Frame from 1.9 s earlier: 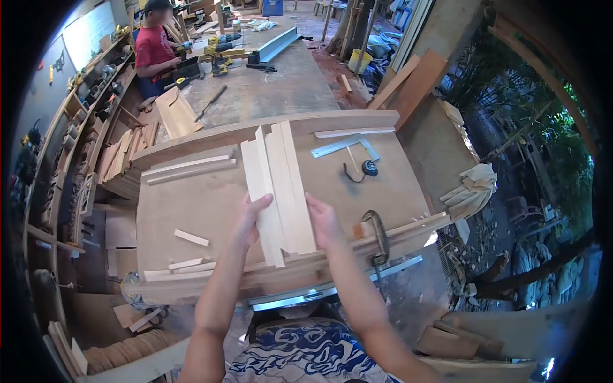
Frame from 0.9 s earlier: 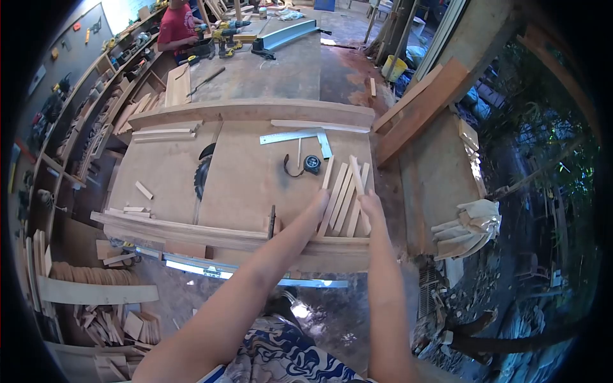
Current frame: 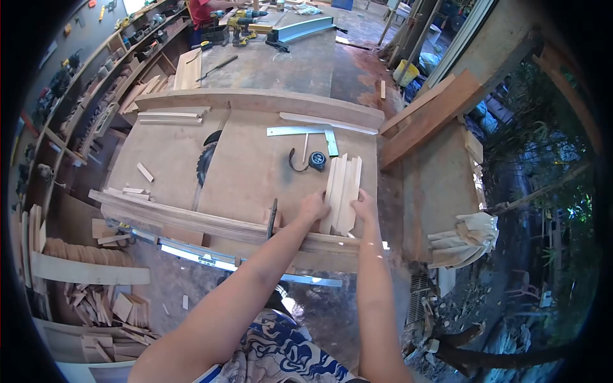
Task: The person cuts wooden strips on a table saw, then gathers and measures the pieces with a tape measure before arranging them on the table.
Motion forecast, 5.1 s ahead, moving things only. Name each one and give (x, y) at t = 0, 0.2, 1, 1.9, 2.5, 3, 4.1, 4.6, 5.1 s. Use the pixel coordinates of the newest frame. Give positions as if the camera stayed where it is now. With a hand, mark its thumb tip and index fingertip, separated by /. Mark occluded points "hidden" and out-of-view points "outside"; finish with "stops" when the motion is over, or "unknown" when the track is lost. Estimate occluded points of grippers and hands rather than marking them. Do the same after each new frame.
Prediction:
left hand: (326, 204)/(325, 190) (322, 199)/(322, 188) (323, 203)/(318, 192) (337, 205)/(326, 193) (355, 207)/(345, 203) (348, 205)/(343, 205) (335, 197)/(325, 189) (332, 194)/(326, 194) (328, 193)/(323, 191)
right hand: (352, 200)/(355, 186) (360, 198)/(365, 188) (341, 202)/(348, 200) (364, 199)/(370, 194) (363, 204)/(375, 190) (360, 208)/(370, 191) (354, 212)/(365, 189) (363, 198)/(356, 185) (371, 181)/(368, 176)

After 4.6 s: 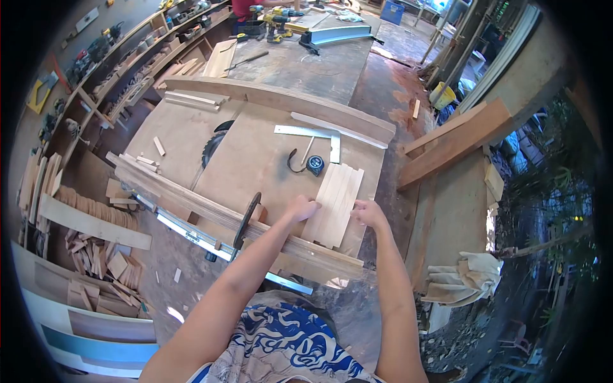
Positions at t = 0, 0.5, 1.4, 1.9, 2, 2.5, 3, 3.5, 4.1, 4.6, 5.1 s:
left hand: (320, 203)/(316, 201) (315, 201)/(313, 197) (342, 172)/(350, 164) (341, 174)/(349, 164) (341, 173)/(350, 163) (323, 191)/(319, 187) (316, 208)/(309, 205) (315, 210)/(309, 209) (316, 213)/(310, 209) (315, 207)/(310, 207) (312, 208)/(310, 207)
right hand: (354, 212)/(351, 199) (368, 198)/(367, 192) (362, 180)/(356, 165) (360, 182)/(355, 167) (359, 181)/(355, 167) (343, 188)/(354, 162) (341, 193)/(352, 163) (343, 196)/(358, 167) (346, 227)/(356, 208) stops

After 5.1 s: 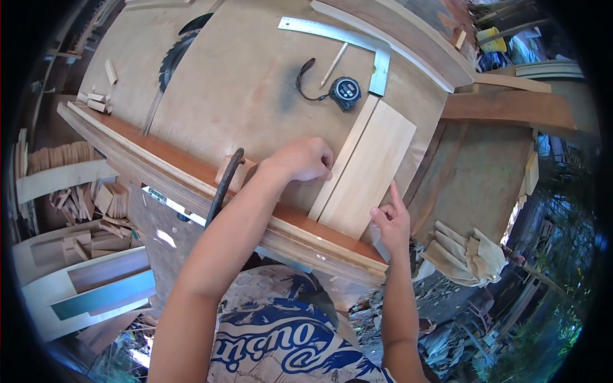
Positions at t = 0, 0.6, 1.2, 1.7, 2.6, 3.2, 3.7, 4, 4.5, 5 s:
bundle of pale wooden strips: (369, 169) (369, 169) (369, 169) (369, 169) (369, 169) (369, 169) (379, 160) (372, 168) (394, 168) (403, 175)
left hand: (325, 175)/(323, 171) (329, 174)/(325, 166) (327, 160)/(324, 157) (333, 160)/(324, 157) (334, 161)/(325, 159) (320, 156)/(323, 153) (324, 158)/(324, 150) (323, 154)/(325, 147) (327, 157)/(328, 152) (329, 156)/(329, 151)

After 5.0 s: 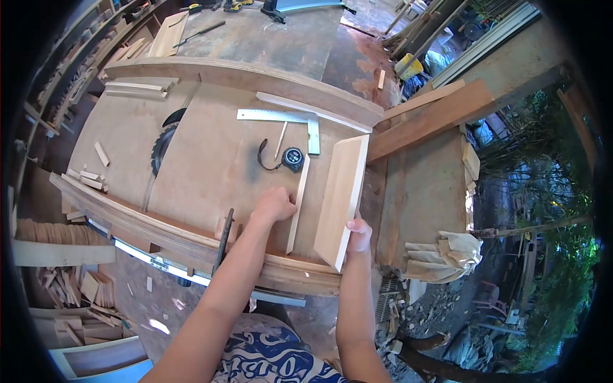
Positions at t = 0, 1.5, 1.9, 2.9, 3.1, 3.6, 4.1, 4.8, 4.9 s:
bundle of pale wooden strips: (343, 201) (346, 195) (344, 195) (333, 208) (329, 207) (329, 211) stops
mitered wooden strip: (298, 204) (298, 204) (313, 188) (303, 205) (305, 206) stops
left hand: (291, 205)/(290, 203) (302, 205)/(290, 204) (317, 191)/(308, 190) (313, 209)/(297, 196) (309, 210)/(295, 201) (306, 210)/(302, 210) (304, 214)/(300, 212) (309, 211)/(300, 211) (310, 212)/(300, 211)
right hand: (349, 222)/(335, 193) (345, 214)/(349, 179) (345, 214)/(348, 177) (317, 220)/(351, 194) (310, 219)/(347, 193) (318, 229)/(343, 195) (322, 232)/(343, 197) (328, 224)/(345, 196) (335, 221)/(350, 199)

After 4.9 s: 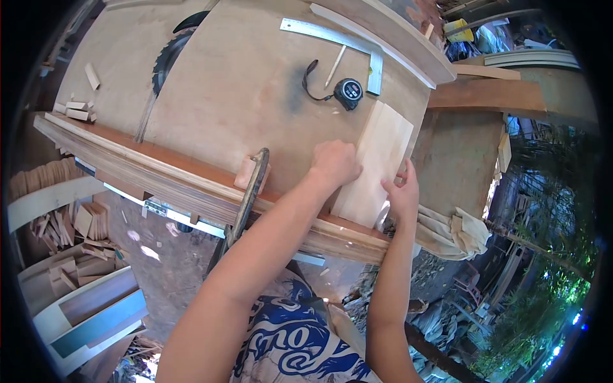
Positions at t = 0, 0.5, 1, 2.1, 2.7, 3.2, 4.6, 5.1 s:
bundle of pale wooden strips: (375, 167) (380, 167) (381, 169) (403, 182) (381, 170) (387, 173) (389, 172) (385, 169)
mitered wooden strip: (357, 158) (360, 158) (362, 160) (392, 175) (370, 163) (370, 162) hidden hidden
mitered wooden strip: hidden hidden (392, 176) (423, 186) (404, 187) stops
left hand: (359, 165)/(345, 160) (358, 166)/(347, 162) (358, 161)/(347, 156) (411, 169)/(412, 145) (367, 173)/(370, 136) (369, 173)/(368, 137) (371, 174)/(373, 139) (384, 181)/(388, 151)
right hand: (381, 180)/(401, 158) (390, 183)/(395, 169) (390, 185)/(397, 170) (422, 190)/(415, 180) (403, 193)/(409, 182) (403, 189)/(408, 180) (401, 197)/(409, 184) (403, 195)/(408, 184)

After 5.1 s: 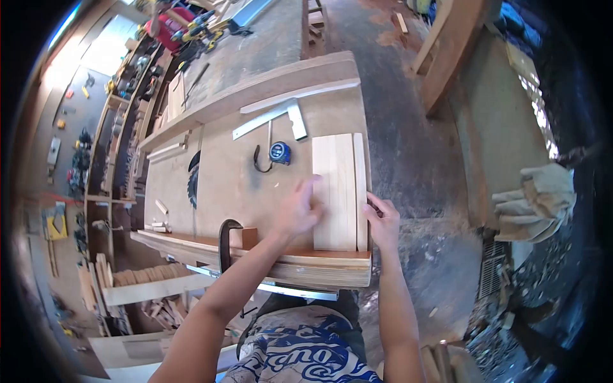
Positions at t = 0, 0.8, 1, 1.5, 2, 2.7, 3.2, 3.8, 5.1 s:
mitered wooden strip: (361, 191) (319, 176) (257, 181) (168, 261) (203, 297) (181, 297) (173, 291) (164, 297) (162, 303)
blue and black tape measure: (280, 153) (280, 153) (280, 153) (267, 173) (267, 309) (247, 319) (223, 311) (213, 313) (214, 325)
left hand: (327, 203)/(319, 176) (315, 176)/(309, 174) (235, 184)/(236, 174) (172, 274)/(182, 272) (210, 323)/(215, 309) (190, 317)/(191, 309) (160, 283)/(177, 276) (151, 288)/(167, 282) (150, 295)/(164, 290)
right hand: (364, 205)/(368, 190) (326, 190)/(328, 173) (280, 173)/(272, 159) (250, 193)/(235, 178) (218, 314)/(221, 290) (214, 335)/(208, 310) (181, 322)/(179, 306) (171, 322)/(165, 306) (170, 331)/(162, 315)

